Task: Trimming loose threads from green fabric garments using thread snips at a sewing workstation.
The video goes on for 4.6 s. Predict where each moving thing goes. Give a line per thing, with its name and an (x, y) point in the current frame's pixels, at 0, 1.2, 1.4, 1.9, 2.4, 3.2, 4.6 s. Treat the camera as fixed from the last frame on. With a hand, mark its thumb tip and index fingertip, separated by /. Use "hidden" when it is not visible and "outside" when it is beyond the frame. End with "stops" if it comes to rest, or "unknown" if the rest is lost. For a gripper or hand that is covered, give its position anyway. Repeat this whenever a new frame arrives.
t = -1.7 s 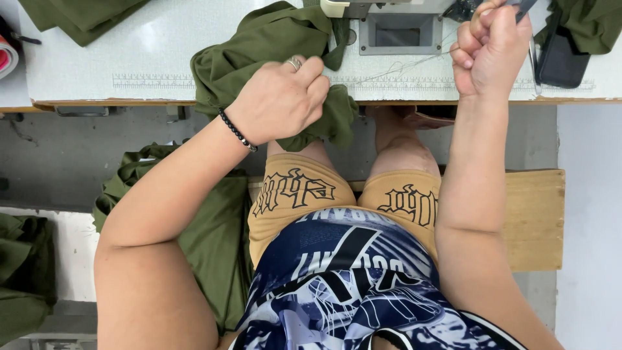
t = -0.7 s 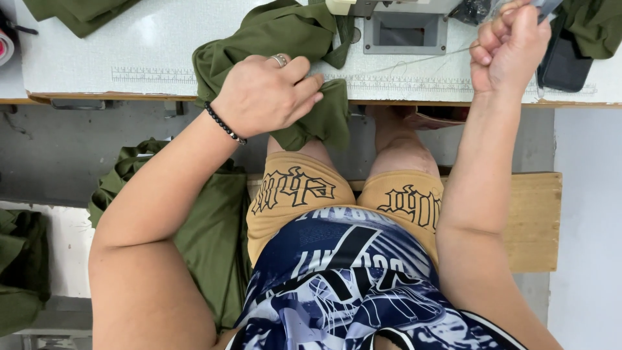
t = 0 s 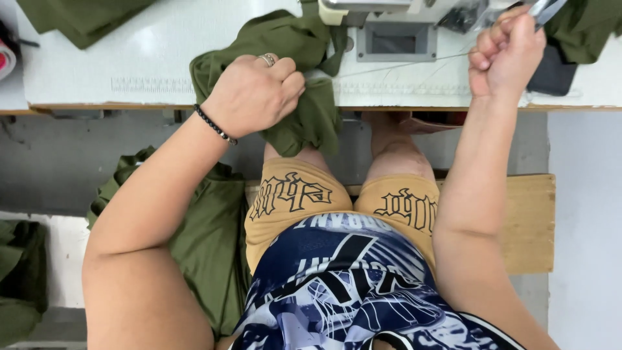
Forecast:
olive green garment: (270, 51) (264, 63) (275, 54) (252, 62) (251, 62) (261, 75) (255, 80)
black thread snips: (546, 10) (618, 26) outside (506, 57) (414, 83) (377, 113) (374, 114)
left hand: (303, 81)/(284, 85) (345, 68)/(341, 67) (331, 98)/(329, 87) (348, 83)/(341, 77) (336, 94)/(337, 86) (339, 105)/(341, 98) (342, 112)/(345, 114)
right hand: (512, 20)/(515, 31) (571, 31)/(578, 43) (582, 37)/(591, 52) (477, 68)/(477, 58) (366, 93)/(393, 96) (363, 112)/(358, 101) (359, 117)/(360, 123)

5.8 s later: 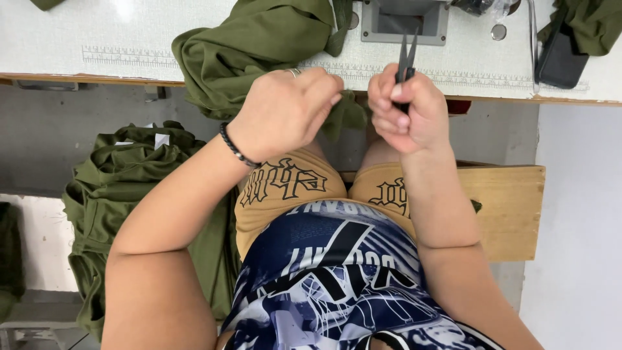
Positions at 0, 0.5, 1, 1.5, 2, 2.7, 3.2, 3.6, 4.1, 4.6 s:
olive green garment: (258, 53) (336, 98) (317, 104) (294, 110) (302, 119) (292, 181) (294, 180) (319, 233) (308, 295) (311, 281)
black thread snips: (404, 70) (436, 7) (448, 9) (537, 3) (347, 99) (434, 77) (364, 218) (373, 253) (359, 313) (389, 313)
left hand: (333, 98)/(338, 94) (337, 92)/(354, 53) (309, 104)/(298, 96) (284, 101)/(267, 100) (320, 133)/(300, 111) (311, 156)/(309, 158) (268, 214)/(281, 203) (309, 262)/(307, 258) (301, 309)/(296, 305) (324, 301)/(323, 300)
right hand: (386, 92)/(387, 97) (403, 22)/(400, 27) (421, 29)/(422, 30) (504, 5)/(495, 14) (319, 120)/(320, 116) (399, 84)/(367, 106) (347, 255)/(357, 231) (338, 276)/(363, 261) (324, 321)/(354, 317) (350, 311)/(376, 318)

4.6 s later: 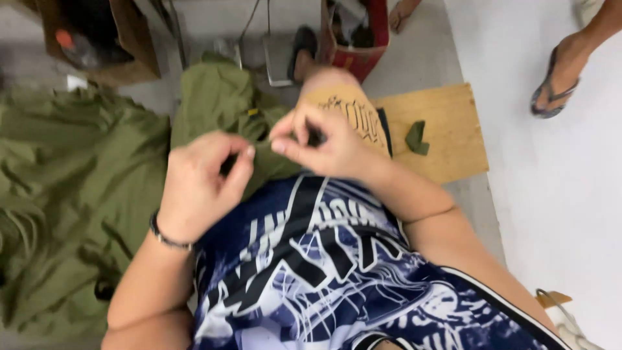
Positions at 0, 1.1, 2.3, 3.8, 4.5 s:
olive green garment: (222, 112) (189, 65) (183, 53) (188, 59) (186, 63)
black thread snips: (313, 134) (301, 56) (284, 44) (284, 53) (290, 69)
left hand: (248, 150)/(249, 154) (265, 62)/(264, 56) (256, 41)/(260, 40) (255, 48)/(257, 52) (256, 42)/(259, 45)
right hand: (273, 143)/(302, 146) (304, 38)/(296, 59) (270, 45)/(268, 37) (269, 51)/(268, 48) (277, 56)/(277, 70)

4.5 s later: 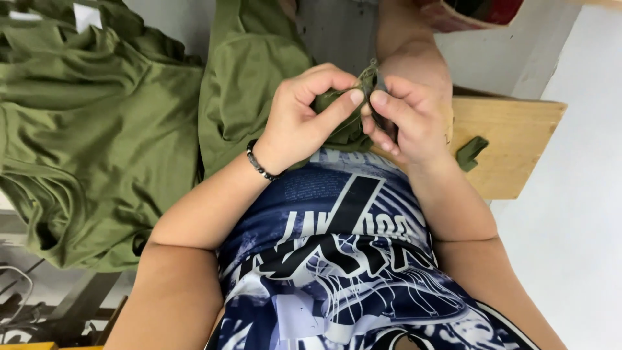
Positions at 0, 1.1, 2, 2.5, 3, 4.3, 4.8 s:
olive green garment: (255, 80) (262, 39) (235, 40) (267, 31) stops
black thread snips: (385, 119) (408, 71) (420, 43) (436, 46) (421, 56) (401, 86) (381, 82)
left hand: (360, 93)/(362, 95) (364, 74)/(363, 69) (363, 45)/(328, 38) (327, 63)/(330, 69) (377, 121)/(350, 58) (362, 67)/(364, 65) (363, 70)/(365, 68)
right hand: (376, 95)/(368, 109) (387, 72)/(384, 78) (368, 79)/(400, 59) (384, 61)/(416, 63) (353, 76)/(403, 61) (387, 80)/(380, 64) (392, 79)/(374, 80)

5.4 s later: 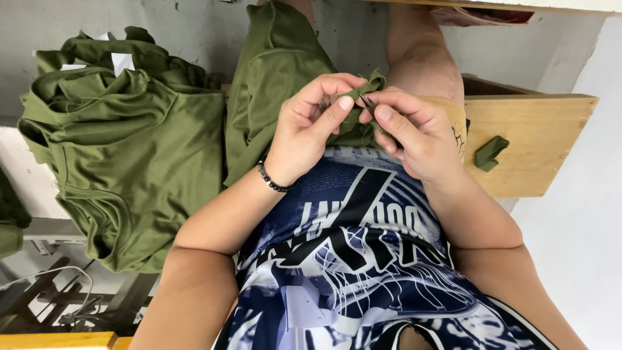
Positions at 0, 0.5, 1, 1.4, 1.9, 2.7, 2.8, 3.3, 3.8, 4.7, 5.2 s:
black thread snips: (372, 109) (373, 103) (402, 105) (422, 61) (392, 117) (370, 105) (368, 104) (394, 105) (415, 67) (385, 123) (384, 125)
left hand: (347, 98)/(354, 98) (357, 104)/(361, 102) (330, 90)/(332, 96) (354, 99)/(355, 97) (352, 101)/(358, 99) (346, 99)/(356, 102) (347, 100)/(357, 102) (332, 93)/(333, 95) (347, 97)/(344, 98) (344, 106)/(350, 108) (346, 109)/(352, 111)
right hand: (381, 109)/(364, 103) (383, 107)/(373, 100) (370, 107)/(373, 102) (417, 66)/(396, 43) (380, 113)/(369, 95) (381, 106)/(371, 102) (378, 105)/(371, 101) (361, 109)/(360, 99) (407, 76)/(393, 45) (375, 121)/(364, 104) (376, 123)/(364, 107)

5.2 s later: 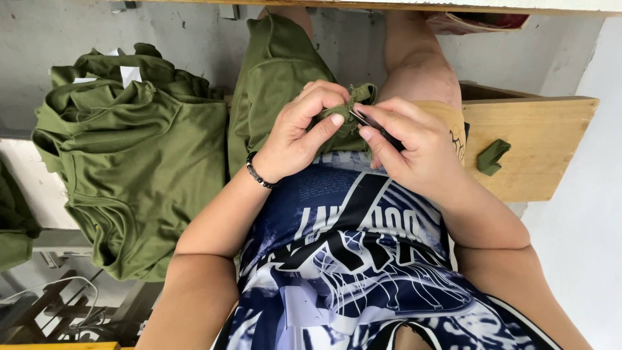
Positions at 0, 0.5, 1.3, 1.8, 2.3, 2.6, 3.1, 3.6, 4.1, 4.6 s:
olive green garment: (275, 85) (277, 84) (274, 80) (276, 78) (274, 80) (275, 80) (273, 83) (274, 84) (272, 87) (269, 69)
black thread snips: (377, 128) (362, 117) (386, 92) (371, 111) (369, 120) (370, 120) (355, 109) (356, 114) (378, 129) (387, 90)
left hand: (340, 114)/(346, 116) (344, 118)/(349, 118) (345, 112)/(341, 105) (334, 100)/(340, 93) (338, 101)/(344, 99) (340, 104)/(341, 105) (342, 107)/(341, 114) (339, 106)/(338, 109) (345, 115)/(352, 114) (312, 94)/(320, 92)
right hand: (369, 127)/(357, 111) (371, 116)/(362, 116) (357, 93)/(353, 91) (370, 115)/(359, 100) (359, 117)/(349, 99) (357, 115)/(346, 102) (357, 115)/(353, 107) (362, 114)/(352, 109) (369, 108)/(363, 114) (358, 100)/(360, 94)

